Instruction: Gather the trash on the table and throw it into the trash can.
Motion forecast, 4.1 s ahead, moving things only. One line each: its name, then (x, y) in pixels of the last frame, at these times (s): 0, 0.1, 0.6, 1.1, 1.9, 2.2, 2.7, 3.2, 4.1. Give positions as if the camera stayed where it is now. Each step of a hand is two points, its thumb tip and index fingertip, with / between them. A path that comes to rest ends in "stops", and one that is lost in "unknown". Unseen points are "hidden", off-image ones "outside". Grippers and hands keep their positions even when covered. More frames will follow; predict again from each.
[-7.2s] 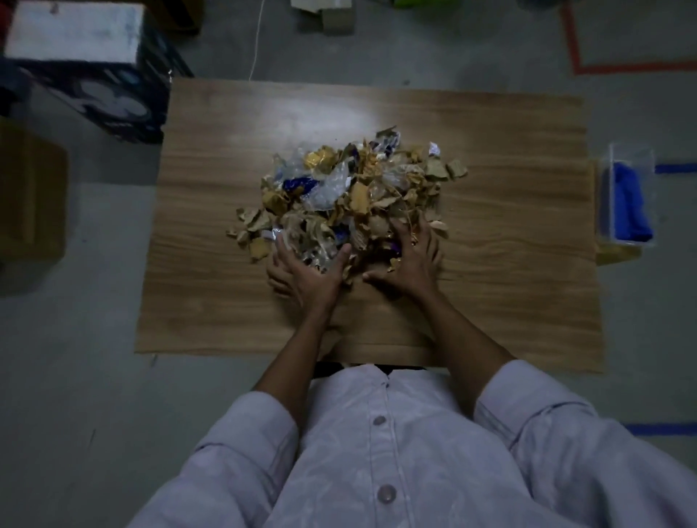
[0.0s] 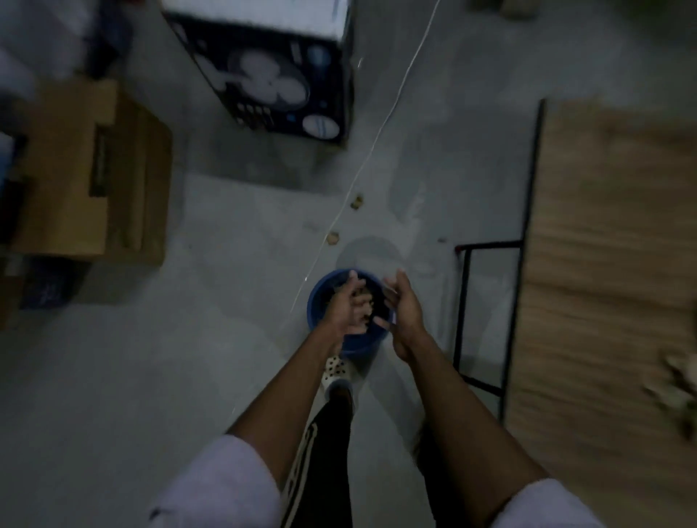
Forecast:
pile of cardboard scraps and wrappers: (677, 390) (677, 390) (677, 390) (677, 390) outside outside outside outside outside
left hand: (354, 273)/(370, 286) (382, 268)/(401, 280) outside outside outside outside outside outside outside
right hand: (392, 271)/(375, 288) (404, 264)/(386, 282) outside outside outside outside outside outside outside

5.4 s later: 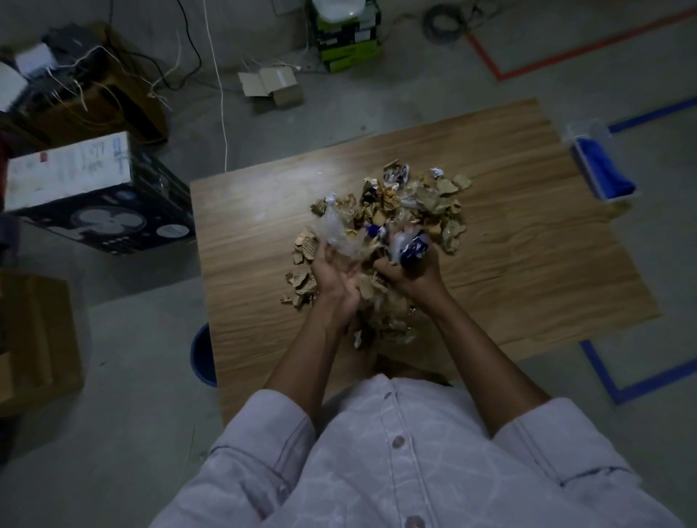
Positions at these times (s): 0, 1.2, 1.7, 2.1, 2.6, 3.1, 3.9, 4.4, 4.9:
handful of scraps with clear plastic and blue foil: (376, 256) (390, 255) (376, 264) (387, 257) (379, 268) (383, 264) (306, 284) (137, 355) (198, 359)
left hand: (333, 234)/(349, 242) (376, 234)/(386, 240) (344, 217)/(352, 223) (384, 218)/(386, 216) (356, 223)/(359, 230) (375, 231)/(379, 236) (293, 264)/(296, 260) (126, 343)/(138, 338) (196, 354)/(202, 352)
right hand: (375, 265)/(394, 244) (383, 240)/(386, 233) (396, 244)/(399, 236) (380, 272)/(378, 237) (416, 229)/(389, 238) (380, 229)/(365, 234) (301, 262)/(294, 265) (127, 339)/(125, 342) (189, 346)/(195, 353)

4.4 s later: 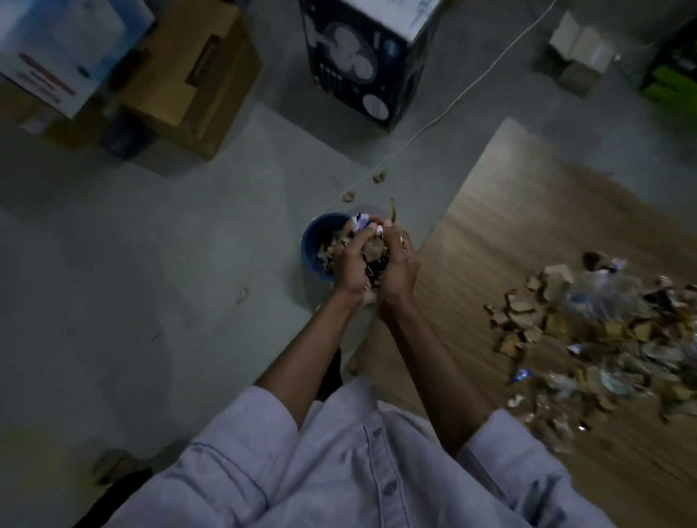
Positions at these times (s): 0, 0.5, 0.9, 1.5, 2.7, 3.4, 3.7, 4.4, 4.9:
pile of cardboard scraps and wrappers: (604, 332) (604, 332) (604, 332) (604, 332) (604, 332) (604, 332) (604, 332) (605, 324) (577, 325)
handful of scraps with clear plastic and blue foil: (374, 248) (333, 246) (334, 242) hidden hidden hidden hidden hidden hidden
left hand: (378, 233)/(378, 231) (334, 240)/(336, 241) (327, 232)/(327, 241) (347, 225)/(353, 226) (575, 445)/(588, 396) (590, 448)/(581, 428) (601, 434)/(602, 422) (608, 414)/(607, 387) (585, 410)/(586, 395)
right hand: (384, 231)/(375, 229) (338, 232)/(335, 240) (350, 222)/(346, 233) (367, 213)/(356, 216) (592, 468)/(596, 452) (609, 452)/(610, 439) (615, 454)/(614, 440) (671, 388)/outside (621, 394)/(645, 372)

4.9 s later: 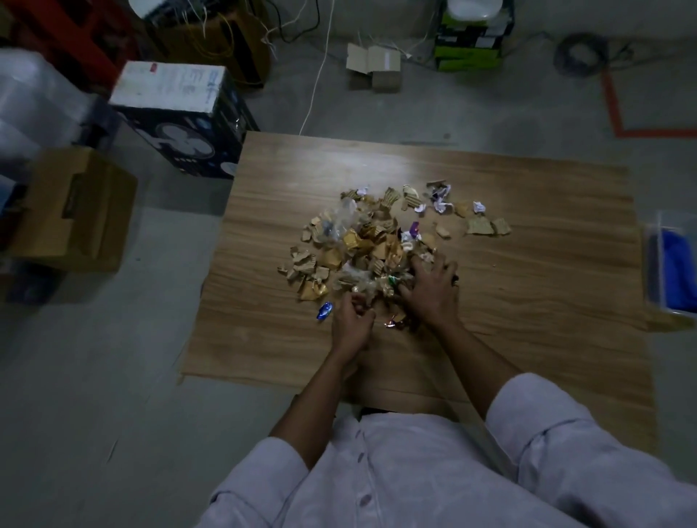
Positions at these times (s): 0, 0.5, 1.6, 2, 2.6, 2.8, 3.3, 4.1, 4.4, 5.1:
pile of cardboard scraps and wrappers: (370, 253) (372, 257) (353, 249) stops
handful of cardboard scraps with purple foil: hidden hidden (397, 285) (380, 301) (356, 321) (378, 333) (411, 336) (412, 342) (401, 337) (387, 325)
left hand: (372, 312)/(366, 299) (377, 306)/(373, 301) (395, 261)/(404, 268) (373, 275)/(379, 271) (347, 305)/(366, 299) (363, 302)/(381, 306) (418, 343)/(403, 309) (407, 340)/(398, 309) (361, 310)/(388, 315) (384, 306)/(399, 307)
right hand: (401, 287)/(414, 261) (419, 294)/(427, 266) (391, 304)/(412, 267) (423, 331)/(423, 329) (389, 332)/(377, 334) (400, 323)/(354, 328) (419, 320)/(393, 309) (414, 325)/(406, 311) (404, 328)/(405, 312) (377, 337)/(381, 313)

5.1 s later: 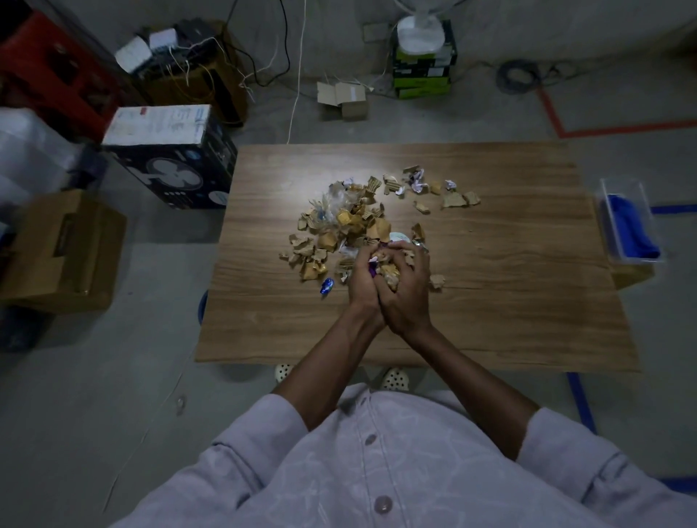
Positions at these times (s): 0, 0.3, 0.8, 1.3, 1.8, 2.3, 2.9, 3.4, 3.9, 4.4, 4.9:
pile of cardboard scraps and wrappers: (343, 226) (343, 226) (343, 226) (343, 226) (343, 226) (343, 226) (343, 226) (343, 226) (343, 226) (354, 238) (356, 241)
handful of cardboard scraps with purple foil: (386, 272) (348, 279) (244, 303) (163, 291) (205, 296) (218, 305) (218, 305) hidden hidden hidden hidden
left hand: (381, 245)/(395, 250) (334, 267)/(349, 272) (225, 301)/(239, 298) (133, 287)/(155, 281) (184, 285)/(197, 285) (180, 292)/(199, 299) (174, 218)/(185, 219) (326, 285)/(320, 281) (343, 284)/(342, 282) (385, 288)/(386, 284) (359, 272)/(349, 283)
right hand: (379, 271)/(380, 255) (340, 286)/(333, 271) (230, 303)/(230, 284) (132, 276)/(135, 274) (193, 284)/(198, 284) (221, 274)/(222, 284) (212, 206)/(198, 213) (364, 257)/(352, 262) (389, 286)/(383, 288) (419, 284)/(433, 274) (382, 289)/(403, 269)

